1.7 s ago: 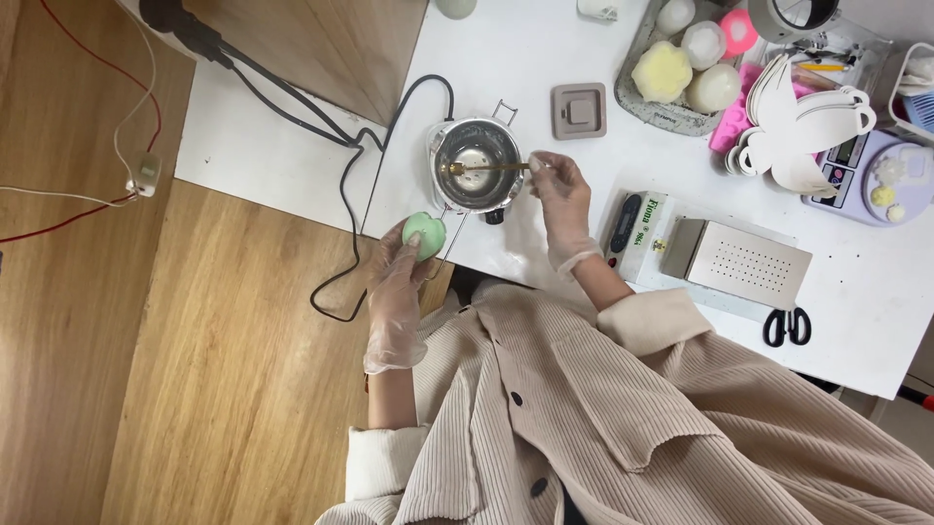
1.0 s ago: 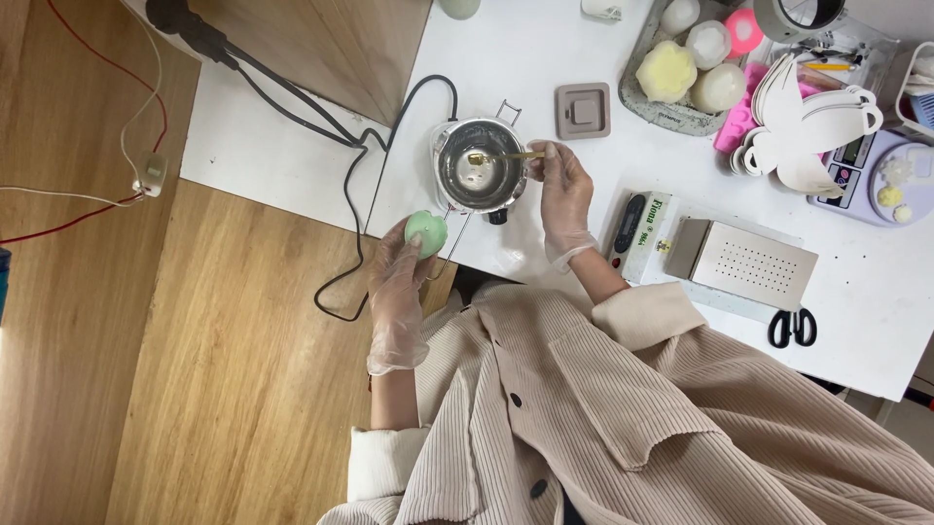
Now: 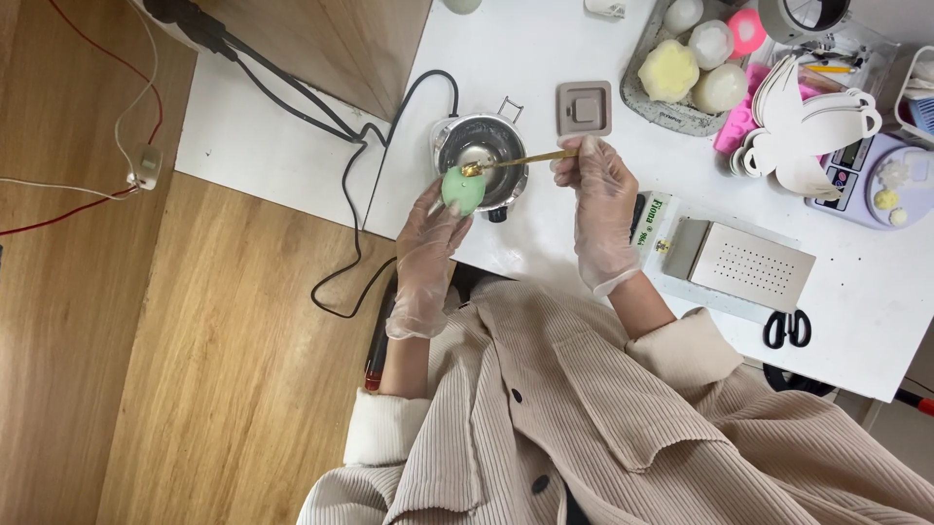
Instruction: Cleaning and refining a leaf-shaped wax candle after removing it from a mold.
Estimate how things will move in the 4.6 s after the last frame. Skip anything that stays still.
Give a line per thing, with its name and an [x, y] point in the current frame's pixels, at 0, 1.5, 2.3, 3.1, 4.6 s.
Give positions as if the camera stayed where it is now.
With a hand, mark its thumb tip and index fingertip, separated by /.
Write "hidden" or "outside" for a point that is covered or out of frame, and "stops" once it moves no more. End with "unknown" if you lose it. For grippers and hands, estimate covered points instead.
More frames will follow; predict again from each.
green leaf-shaped wax candle: [463, 190] [467, 184] [471, 183] [470, 183] [484, 178]
long gold spoon: [522, 160] [529, 161] [531, 163] [527, 165] [527, 132]
left hand: [453, 207]/[445, 183] [461, 202]/[450, 172] [461, 201]/[454, 174] [463, 202]/[452, 173] [471, 198]/[464, 169]
right hand: [590, 141]/[566, 146] [593, 151]/[573, 153] [595, 153]/[576, 155] [587, 159]/[567, 159] [604, 186]/[601, 170]

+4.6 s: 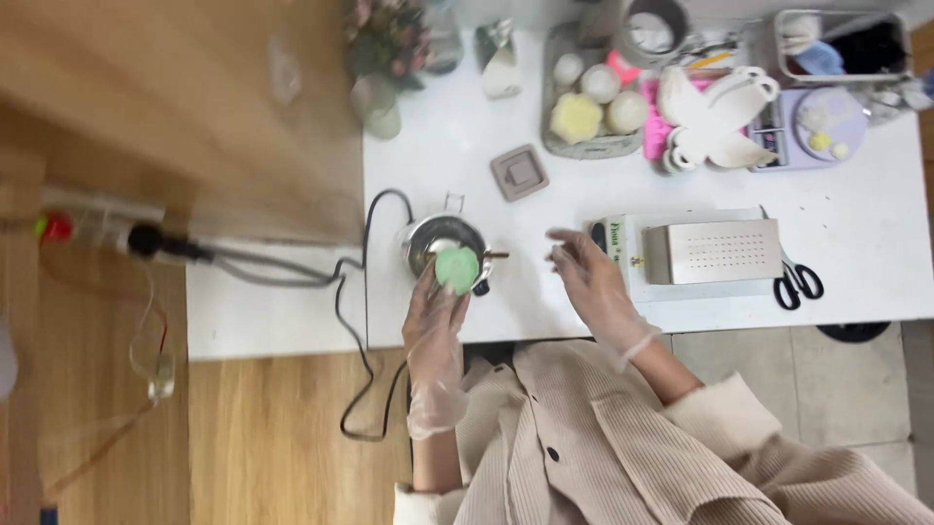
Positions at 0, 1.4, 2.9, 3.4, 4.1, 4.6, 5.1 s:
green leaf-shaped wax candle: [457, 270] [753, 215] [752, 199] [771, 191] [794, 185] stops
left hand: [449, 290]/[439, 266] [755, 219]/[721, 204] [757, 203]/[741, 177] [802, 216]/[822, 128] [821, 211]/[847, 119] [822, 214]/[833, 116] [826, 206]/[830, 122]
right hand: [560, 251]/[556, 235] outside [778, 195]/[748, 202] [781, 195]/[750, 205] [805, 188]/[776, 196] [810, 182]/[780, 192] [817, 174]/[767, 188]

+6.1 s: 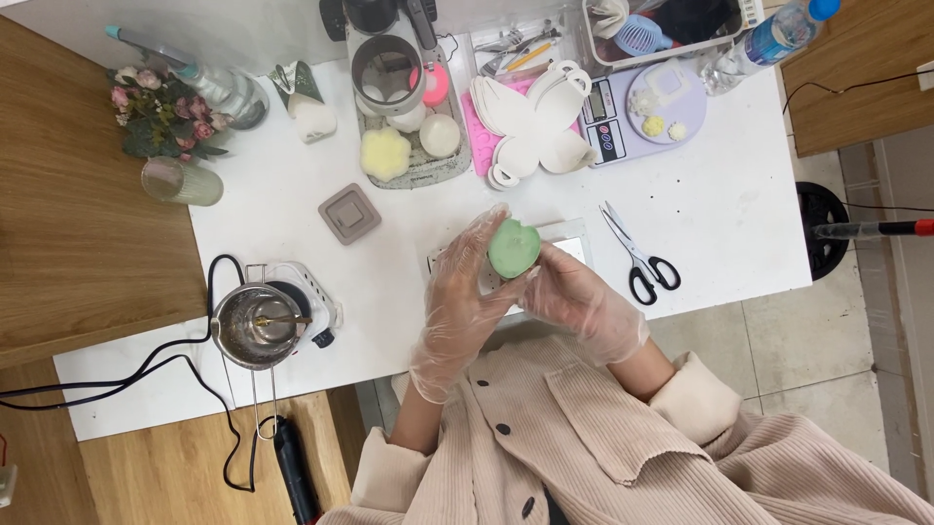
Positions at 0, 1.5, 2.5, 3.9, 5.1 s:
green leaf-shaped wax candle: [514, 248] [517, 246] [509, 226] [551, 160] [549, 230]
left hand: [536, 277]/[501, 209] [536, 272]/[508, 209] [528, 254]/[501, 182] [559, 221]/[563, 105] [581, 262]/[539, 190]
right hand: [531, 238]/[503, 238] [520, 232]/[494, 240] [536, 226]/[509, 231] [575, 219]/[560, 221] [595, 212]/[518, 219]

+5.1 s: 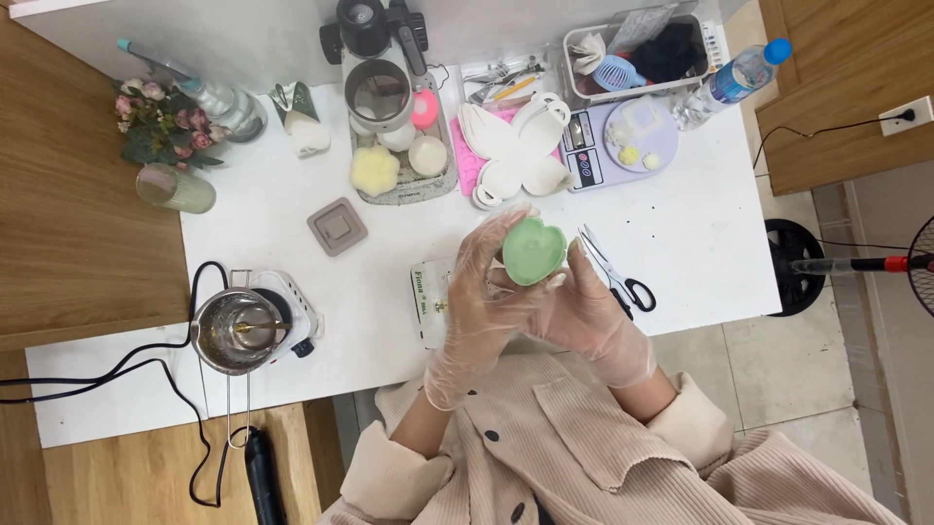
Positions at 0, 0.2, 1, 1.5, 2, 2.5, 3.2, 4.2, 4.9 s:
green leaf-shaped wax candle: [533, 251] [527, 252] [515, 256] [476, 253] [466, 261] [478, 266] [481, 261] [483, 257] [480, 245]
left hand: [561, 283]/[525, 213] [554, 286]/[518, 219] [542, 285]/[498, 212] [464, 269]/[485, 222] [426, 259]/[499, 236] [444, 276]/[498, 232] [466, 269]/[490, 230] [444, 259]/[516, 219] [439, 242]/[505, 201]
right hand: [578, 239]/[507, 242] [570, 240]/[509, 240] [533, 256]/[506, 242] [559, 242]/[522, 257] [573, 241]/[539, 263] [576, 236]/[544, 258] [576, 226]/[549, 241] [595, 261]/[561, 269] [600, 252]/[570, 261]

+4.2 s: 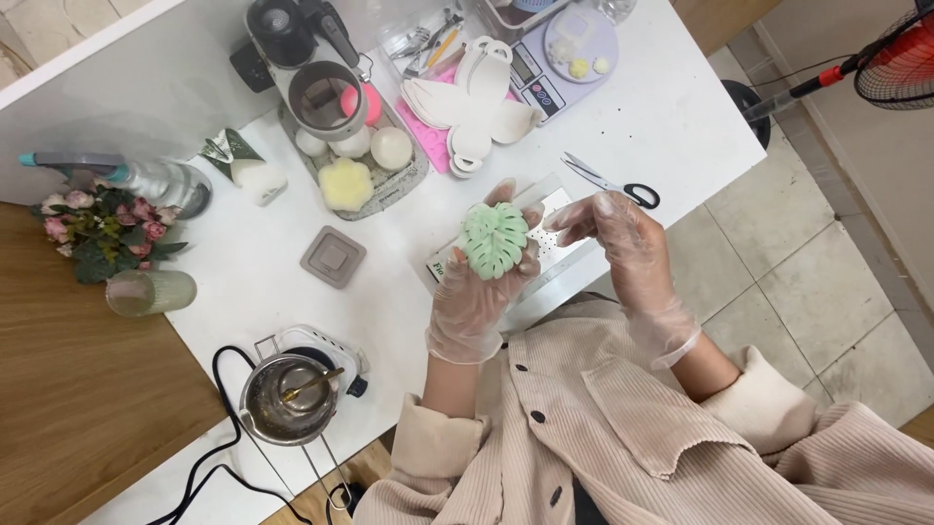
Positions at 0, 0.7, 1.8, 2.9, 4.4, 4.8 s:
green leaf-shaped wax candle: [493, 239] [486, 228] [547, 182] [492, 190] [481, 272] [510, 269]
left hand: [459, 256]/[509, 190] [448, 241]/[492, 177] [513, 202]/[544, 134] [458, 210]/[500, 164] [444, 227]/[533, 231] [473, 217]/[564, 230]
right hand: [603, 199]/[571, 221] [602, 189]/[575, 210] [707, 112]/[673, 127] [640, 171]/[616, 187] [568, 222]/[550, 226] [581, 205]/[560, 203]

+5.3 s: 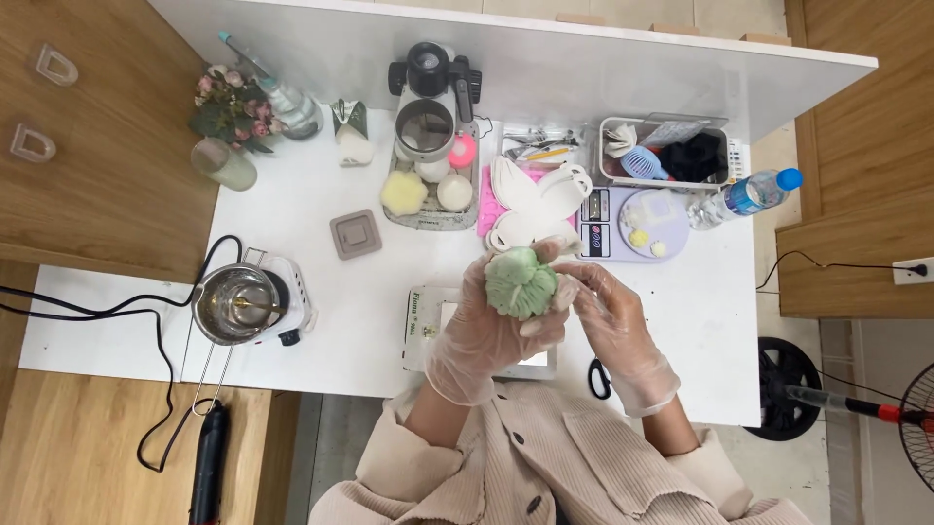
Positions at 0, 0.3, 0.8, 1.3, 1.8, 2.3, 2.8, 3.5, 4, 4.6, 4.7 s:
green leaf-shaped wax candle: [520, 283] [517, 295] [527, 312] [568, 311] [584, 322] [561, 295] [536, 259] [528, 246] [530, 252] stops
left hand: [483, 252]/[545, 257] [476, 265]/[551, 284] [471, 293]/[563, 305] [571, 358]/[570, 255] [617, 366]/[567, 265] [602, 326]/[542, 244] [490, 238]/[548, 226] [487, 237]/[518, 201] [489, 237]/[535, 216] [501, 243]/[522, 231] [501, 245]/[517, 230]
right hand: [572, 288]/[558, 268] [579, 295]/[567, 278] [575, 295]/[563, 278] [569, 306]/[569, 275] [565, 309]/[563, 285] [563, 313]/[565, 293] [560, 302]/[549, 294] [562, 308]/[557, 293] [555, 311]/[553, 293] [554, 309]/[549, 298] [552, 308]/[547, 299]

